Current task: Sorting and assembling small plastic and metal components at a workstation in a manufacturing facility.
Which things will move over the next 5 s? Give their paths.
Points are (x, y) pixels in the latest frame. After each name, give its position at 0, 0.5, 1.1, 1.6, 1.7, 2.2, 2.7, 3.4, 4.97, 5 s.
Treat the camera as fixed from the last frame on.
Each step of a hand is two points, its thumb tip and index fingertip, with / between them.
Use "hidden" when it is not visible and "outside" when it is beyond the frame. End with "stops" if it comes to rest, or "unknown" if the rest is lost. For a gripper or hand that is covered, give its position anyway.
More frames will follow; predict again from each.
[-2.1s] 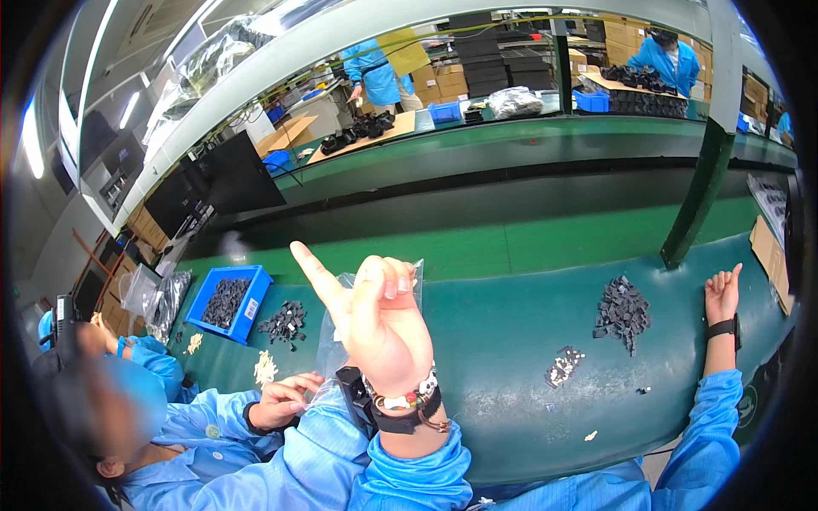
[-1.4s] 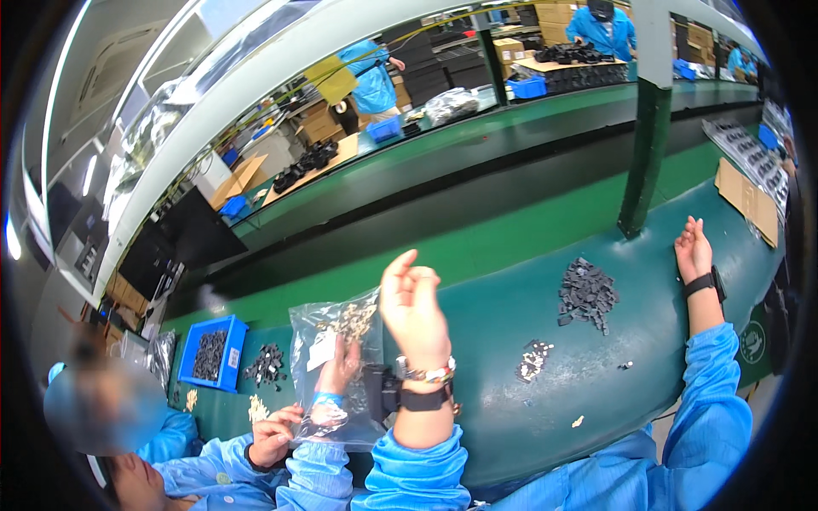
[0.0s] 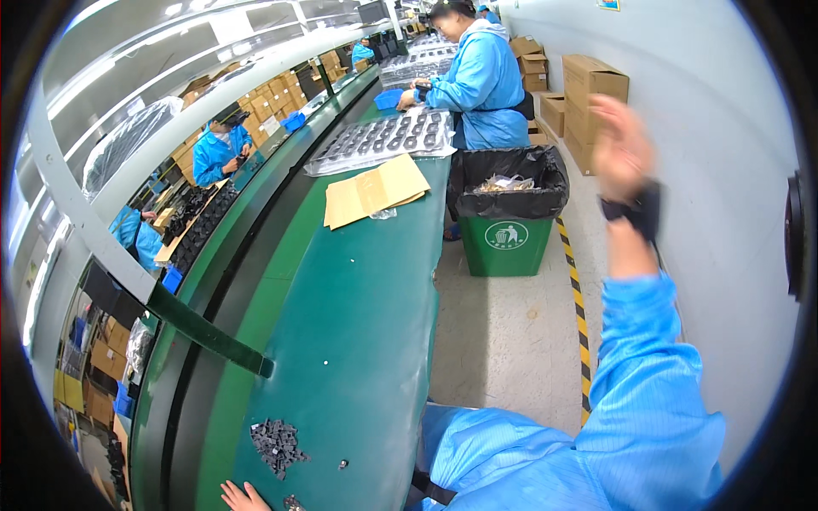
tiny white scrap: (325, 363) (325, 363) (325, 363) (334, 353) (335, 354) (337, 352) (339, 352) (334, 354) hidden hidden
right hand: (609, 120)/(601, 98) (531, 315)/(530, 314) (345, 353)/(334, 355) (348, 350)/(341, 352) (347, 349)/(341, 350) (344, 344)/(343, 348) stops

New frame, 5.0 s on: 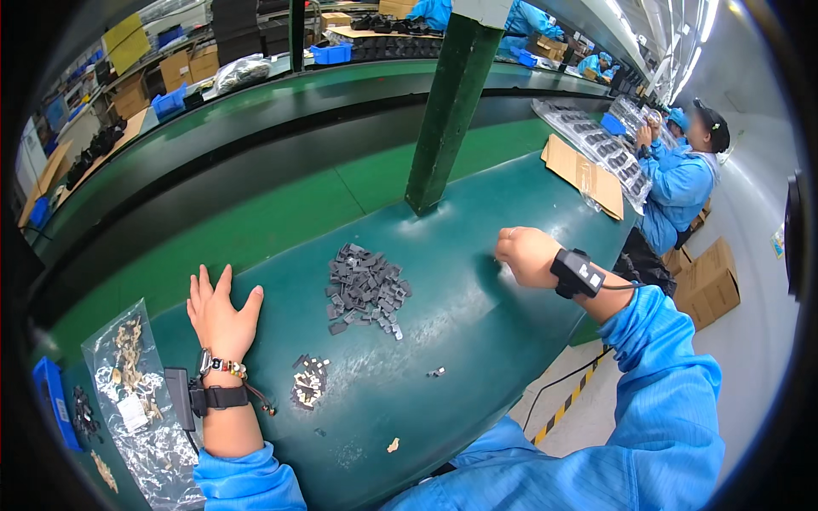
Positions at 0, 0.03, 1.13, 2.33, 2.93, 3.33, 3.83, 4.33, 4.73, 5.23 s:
right hand: (509, 259)/(501, 259) (507, 258)/(501, 258) (458, 174)/(460, 189) (445, 188)/(436, 195) (429, 204)/(430, 205) (433, 200)/(429, 199) (429, 203)/(429, 204) (428, 198)/(430, 208) (423, 209)/(431, 208) (423, 213)/(431, 211)

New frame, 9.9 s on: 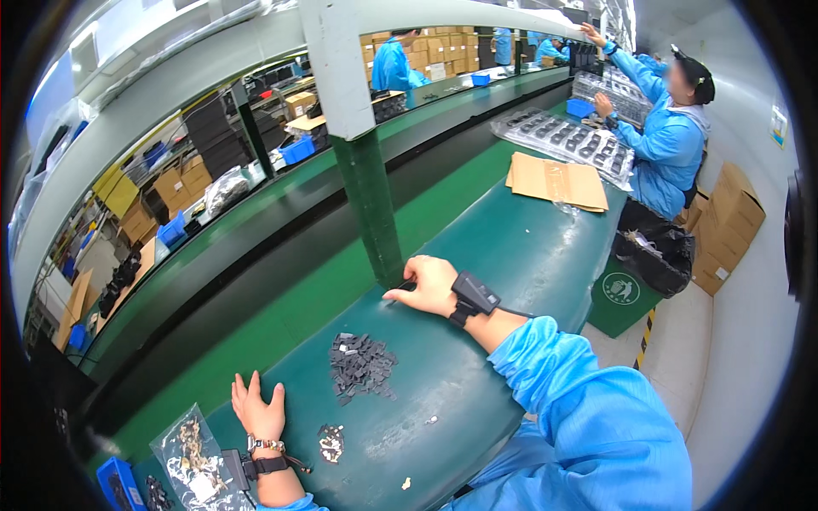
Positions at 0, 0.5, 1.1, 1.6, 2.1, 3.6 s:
right hand: (389, 296)/(411, 279) (395, 290)/(415, 282) (399, 291)/(416, 291) (404, 292)/(420, 294) (398, 292)/(402, 276) (391, 282)/(409, 266)

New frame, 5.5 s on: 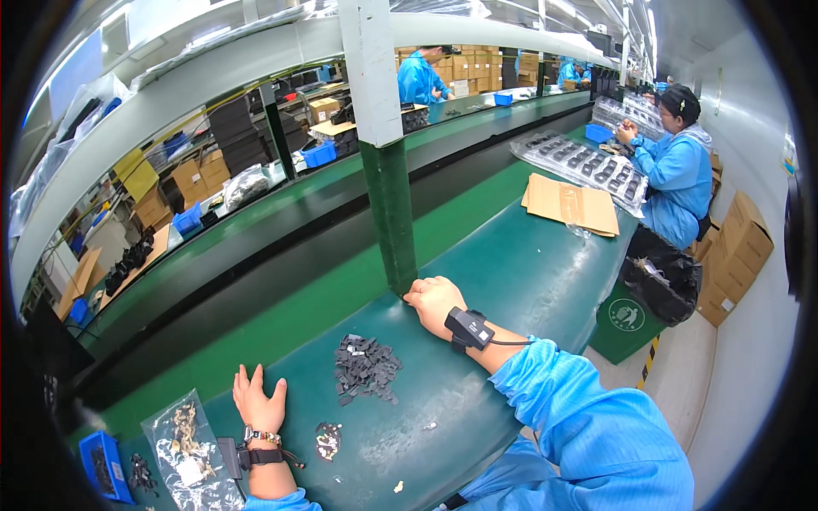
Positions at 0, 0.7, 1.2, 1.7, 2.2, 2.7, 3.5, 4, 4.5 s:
right hand: (417, 303)/(409, 301) (414, 301)/(409, 297) (422, 304)/(411, 300) (437, 281)/(430, 277) (434, 277)/(440, 278) (443, 279)/(428, 276) (433, 257)/(443, 275) stops

